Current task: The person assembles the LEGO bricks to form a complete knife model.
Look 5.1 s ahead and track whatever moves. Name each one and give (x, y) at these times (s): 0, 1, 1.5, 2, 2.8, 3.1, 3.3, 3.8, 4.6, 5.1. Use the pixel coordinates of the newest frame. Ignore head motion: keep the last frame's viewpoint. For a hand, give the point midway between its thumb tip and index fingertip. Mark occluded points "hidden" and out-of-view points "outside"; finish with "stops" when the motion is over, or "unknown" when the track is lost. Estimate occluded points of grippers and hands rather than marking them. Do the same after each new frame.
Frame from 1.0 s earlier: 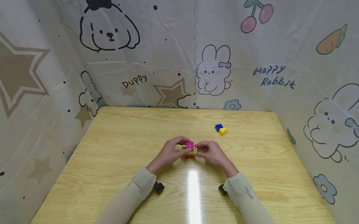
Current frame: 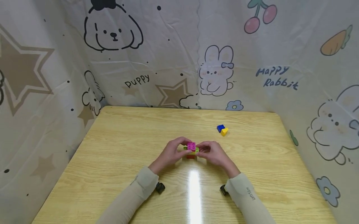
right hand: (195, 149) (196, 149) (196, 149) (196, 149) (195, 149) (195, 149) (195, 149) (211, 128) (220, 124) (219, 126)

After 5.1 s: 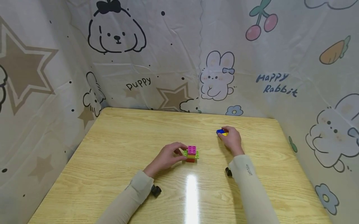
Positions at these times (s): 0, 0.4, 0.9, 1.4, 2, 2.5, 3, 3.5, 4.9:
blue square LEGO brick: (220, 132) (220, 132) (220, 129) (216, 129) (208, 132) (199, 138) (195, 144) (193, 147) (193, 148)
right hand: (219, 130) (219, 129) (219, 128) (214, 127) (206, 130) (198, 137) (193, 142) (192, 144) (192, 146)

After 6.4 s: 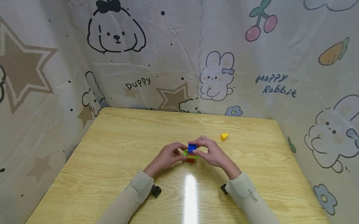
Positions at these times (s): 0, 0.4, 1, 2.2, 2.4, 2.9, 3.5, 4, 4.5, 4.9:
yellow sloped LEGO brick: (224, 137) (224, 137) (224, 137) (224, 137) (224, 137) (224, 137) (223, 138) (221, 136) (218, 134) (216, 132)
right hand: (190, 146) (191, 146) (191, 146) (198, 142) (209, 135) (222, 132) (220, 136) (218, 134) (216, 133) (214, 131)

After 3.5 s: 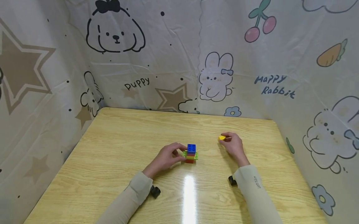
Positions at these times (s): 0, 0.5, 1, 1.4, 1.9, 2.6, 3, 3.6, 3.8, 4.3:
yellow sloped LEGO brick: (222, 138) (220, 136) (217, 135) (215, 133) (214, 133) (212, 133) (211, 133) (208, 133) (205, 134) (196, 139)
right hand: (219, 136) (217, 135) (215, 133) (213, 132) (212, 132) (210, 132) (209, 132) (207, 132) (204, 133) (195, 139)

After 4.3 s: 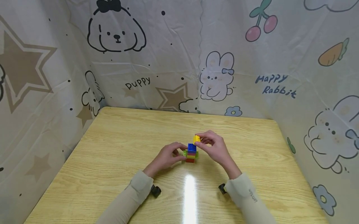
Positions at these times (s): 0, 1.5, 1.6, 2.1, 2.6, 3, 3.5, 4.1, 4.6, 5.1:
yellow sloped LEGO brick: (197, 139) (192, 144) stops
right hand: (195, 138) (188, 144) (188, 144) (188, 144) (188, 145) (189, 145) (189, 145) (190, 145) (195, 146) (194, 153)

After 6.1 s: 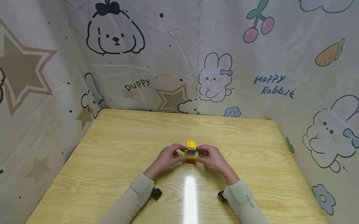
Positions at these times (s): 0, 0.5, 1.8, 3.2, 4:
red, green, yellow and pink LEGO stack: (191, 157) (191, 155) (191, 150) (190, 146) (191, 147)
blue square LEGO brick: (191, 151) (191, 147) (192, 137) (191, 133) (191, 134)
yellow sloped LEGO brick: (191, 145) (192, 141) (191, 132) stops
left hand: (186, 153) (186, 150) (187, 143) (187, 139) (187, 140)
right hand: (194, 153) (194, 151) (194, 144) stops

